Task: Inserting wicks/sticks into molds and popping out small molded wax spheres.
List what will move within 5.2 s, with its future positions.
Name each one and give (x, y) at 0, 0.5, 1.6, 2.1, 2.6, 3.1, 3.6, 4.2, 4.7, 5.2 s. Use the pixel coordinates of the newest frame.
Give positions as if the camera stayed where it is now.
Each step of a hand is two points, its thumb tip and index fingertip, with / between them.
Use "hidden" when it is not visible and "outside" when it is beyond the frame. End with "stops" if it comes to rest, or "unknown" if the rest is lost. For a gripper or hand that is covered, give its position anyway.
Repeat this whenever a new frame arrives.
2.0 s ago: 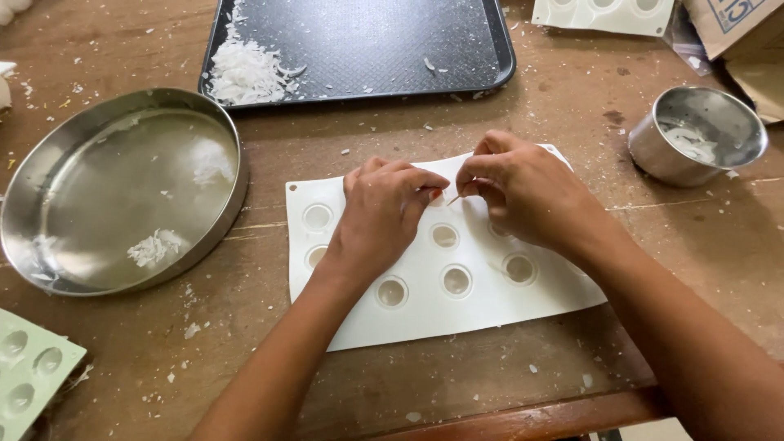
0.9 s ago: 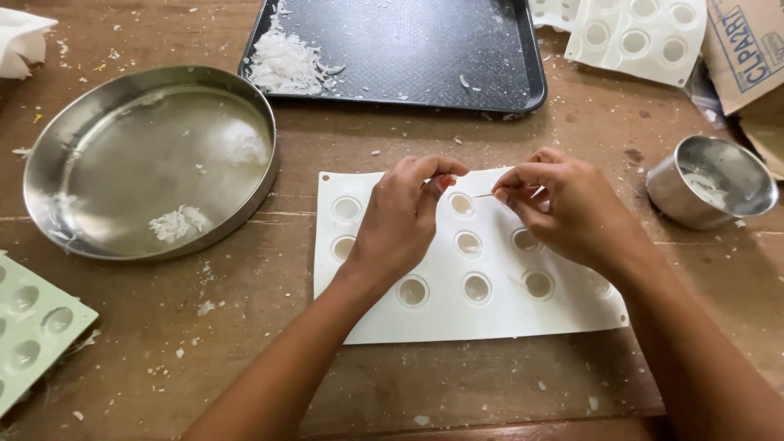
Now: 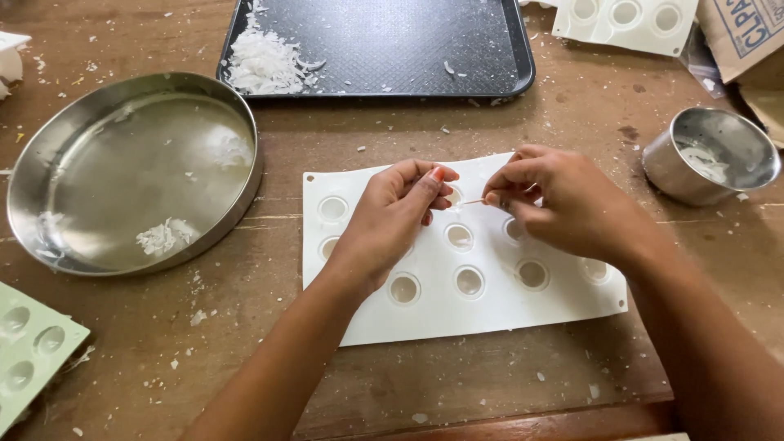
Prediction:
white silicone sphere mold: (461, 247) (461, 247) (461, 247) (461, 247) (461, 247) (449, 259) (454, 293) (455, 274) (443, 275) (449, 278)
wooden toothpick: (475, 202) (481, 202) (503, 179) (493, 169) (498, 167) (577, 167) (604, 193) stops
left hand: (438, 174)/(455, 181) (470, 226)/(457, 196) (412, 146)/(403, 150) (273, 39)/(266, 41) (287, 46)/(258, 1) (445, 183)/(417, 174) (454, 196)/(441, 198) (432, 207)/(437, 206) (425, 207)/(443, 203) (424, 211)/(450, 210)
right hand: (506, 209)/(493, 198) (506, 213)/(496, 199) (528, 189)/(517, 181) (504, 179)/(508, 173) (510, 173)/(513, 171) (590, 171)/(585, 154) (446, 253)/(445, 153) (474, 230)/(458, 204) (481, 225)/(449, 205) (486, 229)/(453, 211)

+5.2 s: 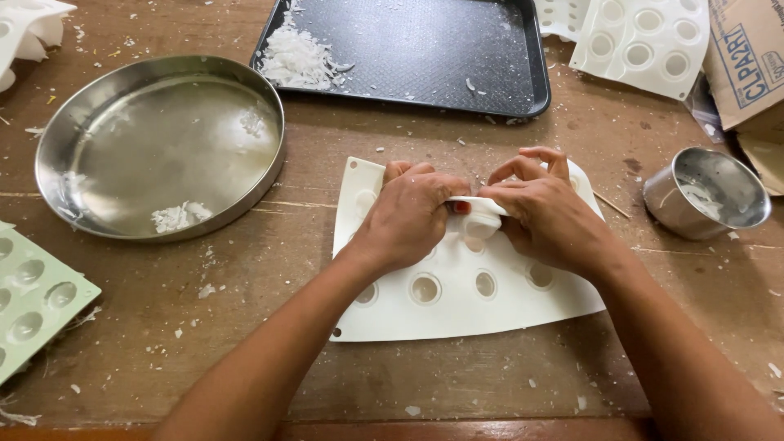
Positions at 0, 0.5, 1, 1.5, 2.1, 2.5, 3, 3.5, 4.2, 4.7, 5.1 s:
white silicone sphere mold: (470, 260) (463, 264) (468, 253) (468, 253) (462, 250) (462, 245) (464, 242) (458, 242) (449, 240) (450, 243) (456, 246)
white wax ball: hidden (485, 235) (523, 192) (578, 130) hidden hidden hidden (536, 163) (508, 66) (522, 71) (533, 75)
left hand: (446, 203)/(470, 205) (446, 207)/(477, 203) (443, 184)/(445, 184) (443, 180)/(443, 183) (448, 181)/(448, 181) (447, 183)/(451, 183) (447, 178)/(447, 176) (471, 238)/(453, 217) (478, 237)/(466, 219) (477, 237)/(467, 222) (459, 241)/(464, 217)
right hand: (499, 230)/(471, 209) (490, 228)/(463, 202) (477, 222)/(465, 187) (565, 154)/(572, 114) (493, 241)/(460, 201) (490, 254)/(460, 206) (490, 253)/(455, 194) (524, 179)/(516, 159) (501, 71)/(518, 53) (475, 88)/(477, 77) (345, 57)/(338, 40)

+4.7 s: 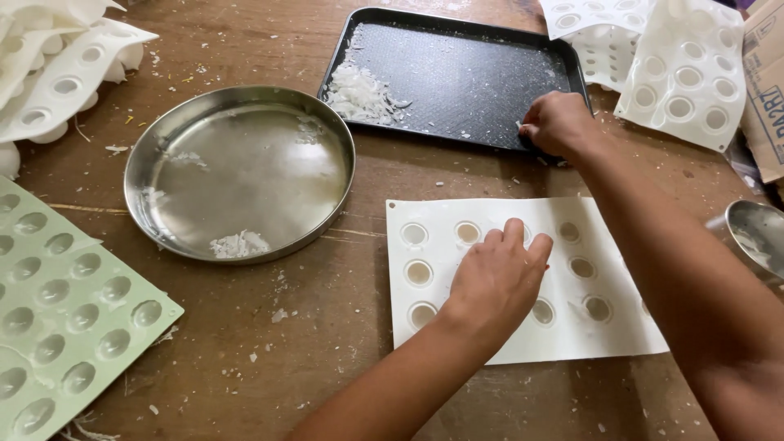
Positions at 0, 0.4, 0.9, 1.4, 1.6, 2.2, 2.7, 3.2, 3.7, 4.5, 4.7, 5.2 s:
white silicone sphere mold: (527, 276) (525, 278) (524, 279) (531, 275) (534, 278) (523, 258) (521, 256) (515, 260) (507, 262) (547, 256) (549, 260) (555, 263)
left hand: (540, 270)/(529, 255) (516, 273)/(520, 249) (536, 262)/(523, 244) (532, 248)/(501, 194) (536, 263)/(484, 230) (519, 211)/(486, 205) (525, 209)/(495, 195) (524, 215)/(475, 196) (509, 216)/(481, 220) (561, 214)/(518, 200) (575, 219)/(537, 228) (548, 202)/(540, 220)
right hand: (520, 129)/(521, 119) (404, 95)/(398, 80) (420, 116)/(409, 98) (573, 247)/(572, 238) (561, 289)/(553, 244) (562, 254)/(574, 220) (547, 249)/(531, 234) (542, 176)/(536, 166) (499, 132)/(503, 130) (594, 219)/(548, 227) (577, 227)/(549, 232) (577, 233)/(564, 219)

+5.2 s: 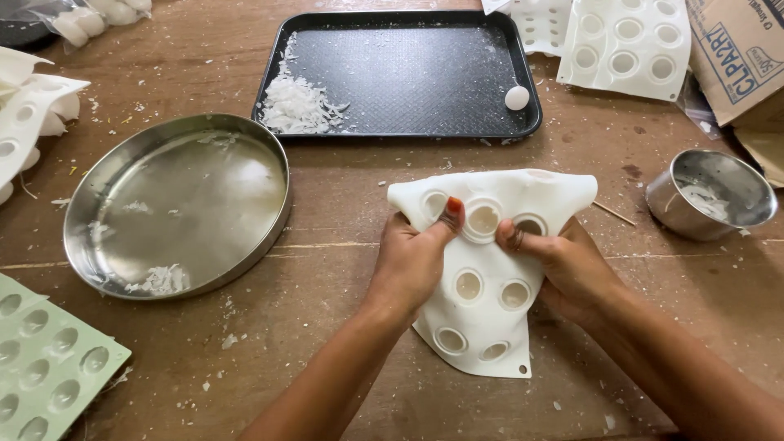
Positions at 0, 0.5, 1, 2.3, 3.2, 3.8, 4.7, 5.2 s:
white silicone sphere mold: (483, 260) (481, 265) (476, 263) (474, 270) (458, 250) (461, 267) (453, 261) (459, 256)
white wax ball: hidden hidden (481, 224) (484, 231) (456, 201) (502, 210) (501, 132) (501, 104)
left hand: (458, 200)/(463, 216) (450, 227)/(459, 219) (453, 221)/(464, 217) (460, 231)/(463, 216) (435, 188)/(433, 213) (458, 199)/(458, 213) (460, 218)/(419, 219) (434, 228)/(417, 209)
right hand: (498, 226)/(494, 210) (494, 240)/(490, 221) (489, 235)/(474, 224) (487, 251)/(469, 232) (468, 266)/(504, 166) (502, 229)/(490, 197) (379, 92)/(387, 73) (500, 107)/(513, 84)

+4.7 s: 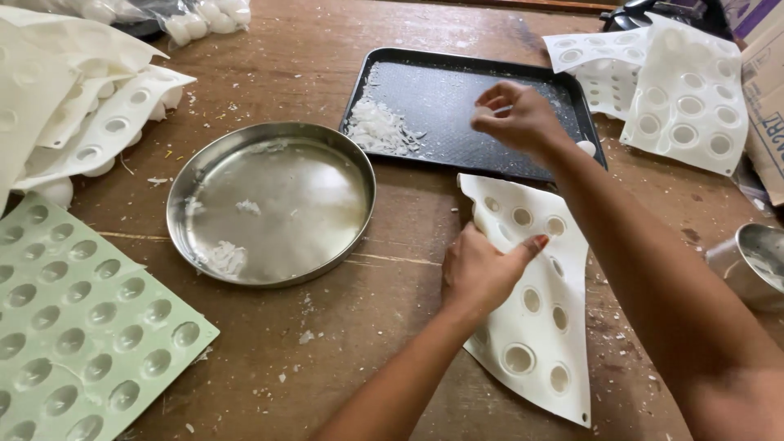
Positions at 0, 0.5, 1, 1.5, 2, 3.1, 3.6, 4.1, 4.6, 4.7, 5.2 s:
white silicone sphere mold: (529, 284) (529, 281) (520, 277) (544, 271) (550, 285) (554, 287) (553, 287) (544, 277) (551, 281) (550, 280) (544, 284)
white wax ball: (575, 176) (569, 151) stops
left hand: (546, 246)/(496, 242) (511, 252)/(490, 233) (512, 242)/(505, 234) (524, 216)/(505, 226) (585, 267)/(552, 260) (581, 260)/(554, 248) (555, 258)/(543, 252) (539, 242)/(506, 227) (578, 253)/(524, 227) (573, 251)/(523, 228) (556, 250)/(521, 227)
right hand: (467, 123)/(473, 108) (567, 153)/(579, 135) (563, 253)/(558, 249) (594, 269)/(572, 247) (563, 291)/(558, 289) (568, 287)/(560, 285) (566, 301)/(558, 288) (561, 301)/(557, 297) (568, 293)/(562, 294) (571, 290)/(566, 300) (570, 296)/(560, 280)

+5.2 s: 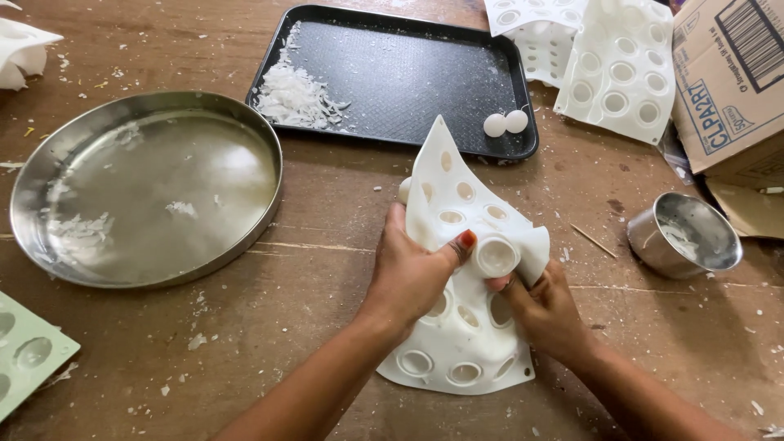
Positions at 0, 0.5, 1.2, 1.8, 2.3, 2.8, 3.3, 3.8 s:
white silicone sphere mold: (466, 269) (467, 275) (454, 269) (451, 274) (451, 282) stops
white wax ball: (496, 256) (490, 262) (481, 247) (489, 247) (564, 238) hidden hidden hidden
left hand: (470, 235)/(437, 210) (472, 241)/(430, 216) (455, 228)/(407, 209) (452, 237)/(409, 216) (446, 248)/(435, 228) (441, 256)/(441, 235) (443, 255)/(437, 240) (444, 257)/(434, 242)
right hand: (496, 280)/(488, 263) (496, 284)/(489, 269) (490, 271)/(485, 260) (481, 269)/(490, 227) (553, 219)/(546, 211) (525, 252)/(519, 256) (528, 276)/(546, 292) (552, 253)/(541, 248)

